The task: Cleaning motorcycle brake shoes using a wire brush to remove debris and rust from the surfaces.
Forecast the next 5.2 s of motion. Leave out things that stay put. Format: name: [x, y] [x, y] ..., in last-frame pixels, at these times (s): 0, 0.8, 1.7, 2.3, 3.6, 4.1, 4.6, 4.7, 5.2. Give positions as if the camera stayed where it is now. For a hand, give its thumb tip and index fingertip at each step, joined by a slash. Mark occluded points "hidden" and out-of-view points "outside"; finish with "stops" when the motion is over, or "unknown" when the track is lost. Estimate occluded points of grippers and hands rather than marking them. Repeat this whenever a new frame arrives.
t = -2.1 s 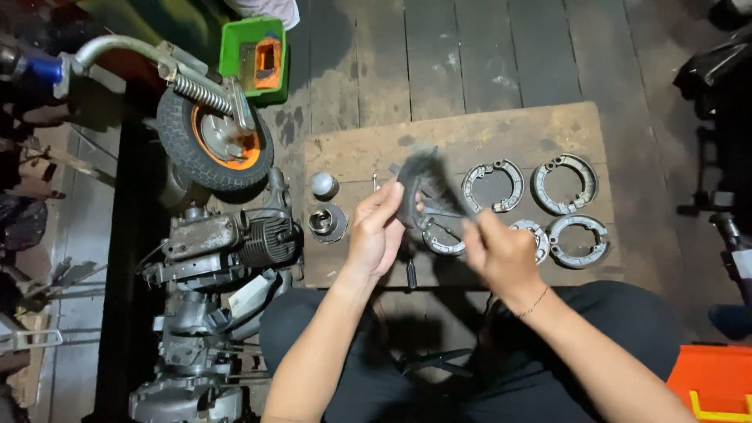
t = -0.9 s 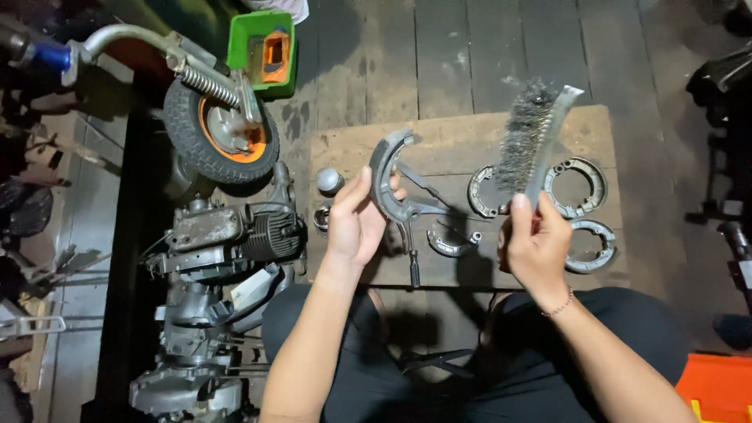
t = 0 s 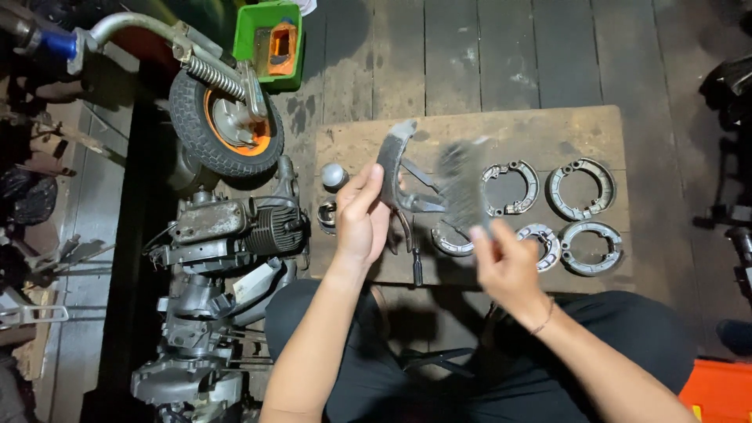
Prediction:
curved grey brake shoe: [390, 165] [387, 166] [367, 163] [369, 162] [404, 170] [411, 173] [404, 168] [407, 172] [410, 169]
large red-handled wire brush: [472, 197] [430, 218] [420, 220] [422, 223] [446, 218] [457, 194] [441, 222] [449, 206] [450, 208]
left hand: [375, 170]/[388, 163] [376, 173]/[381, 157] [353, 167]/[363, 159] [355, 166]/[367, 162] [398, 180]/[397, 158] [403, 186]/[402, 163] [395, 179]/[396, 157] [402, 182]/[403, 161] [403, 179]/[401, 159]
right hand: [479, 228]/[485, 254] [452, 245]/[467, 269] [448, 247]/[465, 266] [447, 250]/[463, 265] [451, 248]/[460, 274] [462, 231]/[468, 257] [449, 251]/[455, 275] [457, 240]/[465, 264] [456, 244]/[464, 268]

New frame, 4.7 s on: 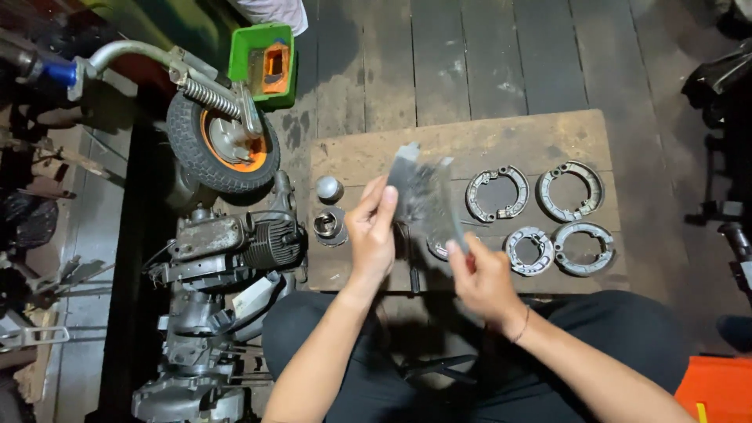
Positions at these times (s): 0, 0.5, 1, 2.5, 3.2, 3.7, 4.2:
curved grey brake shoe: [399, 180] [402, 177] [406, 180] [379, 174] [375, 171] [372, 171] [360, 167]
large red-handled wire brush: [442, 211] [443, 214] [448, 199] [422, 233] [418, 226] stops
left hand: [394, 190]/[395, 169] [395, 187]/[393, 167] [398, 189]/[397, 171] [365, 180]/[374, 168] [363, 177]/[371, 168] [358, 177]/[368, 170] [344, 172]/[358, 167]
right hand: [451, 245]/[459, 269] [450, 249]/[458, 272] [459, 236]/[466, 260] [443, 262]/[458, 279] [446, 248]/[463, 270] stops

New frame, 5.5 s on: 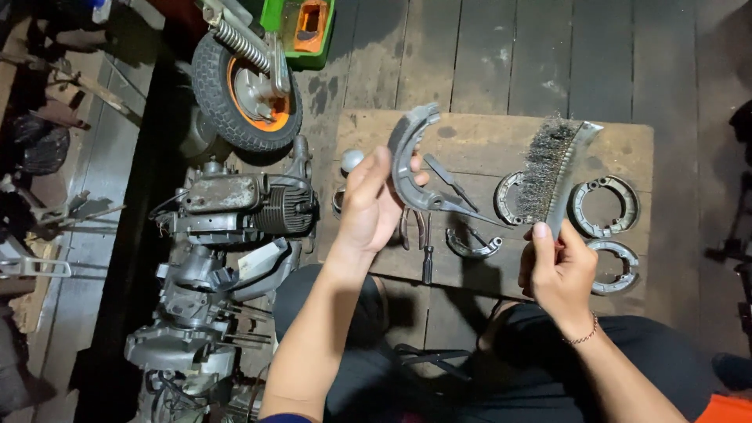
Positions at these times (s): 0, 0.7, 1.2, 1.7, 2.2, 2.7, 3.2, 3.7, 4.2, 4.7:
curved grey brake shoe: [401, 159] [412, 171] [410, 170] [402, 164] [385, 151] [404, 162] [410, 159] [403, 157] stops
large red-handled wire brush: [559, 188] [457, 182] [445, 178] [434, 191] [377, 263] [391, 253] stops
small wire end brush: [472, 234] [472, 234] [472, 234] [472, 234] [472, 234] [472, 234] [471, 227] [485, 222] [424, 216] [409, 226]
left hand: [381, 150]/[406, 146] [406, 179]/[419, 144] [399, 185]/[420, 142] [384, 162]/[409, 135] [353, 146]/[392, 132] [390, 148]/[417, 142] [401, 151]/[419, 137] [396, 140]/[418, 132] [393, 144]/[420, 147] [388, 147]/[413, 149]
right hand: [541, 225]/[524, 248] [534, 223]/[516, 243] [529, 224]/[515, 244] [505, 220]/[511, 237] [432, 279]/[447, 247] [427, 272]/[434, 244] [476, 238]/[488, 235] [498, 223]/[501, 224] [468, 230]/[464, 233] [453, 245]/[453, 249]

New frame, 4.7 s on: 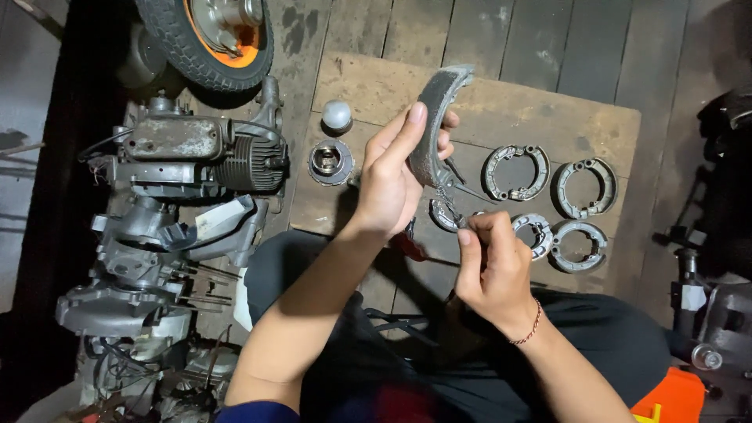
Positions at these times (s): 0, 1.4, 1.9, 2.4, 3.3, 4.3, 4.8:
curved grey brake shoe: [428, 126] [437, 134] [433, 134] [459, 144] [496, 153] [479, 159] [482, 162]
small wire end brush: [458, 217] [477, 225] [479, 215] [481, 215] [544, 204] [674, 199] [611, 280]
left hand: [415, 105]/[443, 112] [426, 114]/[456, 124] [420, 112]/[450, 121] [444, 134]/[474, 128] [482, 174]/[495, 133] [448, 150]/[494, 121] [408, 129]/[491, 117]
right hand: [466, 229]/[464, 232] [471, 233]/[471, 229] [486, 223]/[472, 217] [473, 222]/[466, 224] [512, 216]/[490, 222] [580, 203]/[541, 212] [489, 254]/[484, 228]

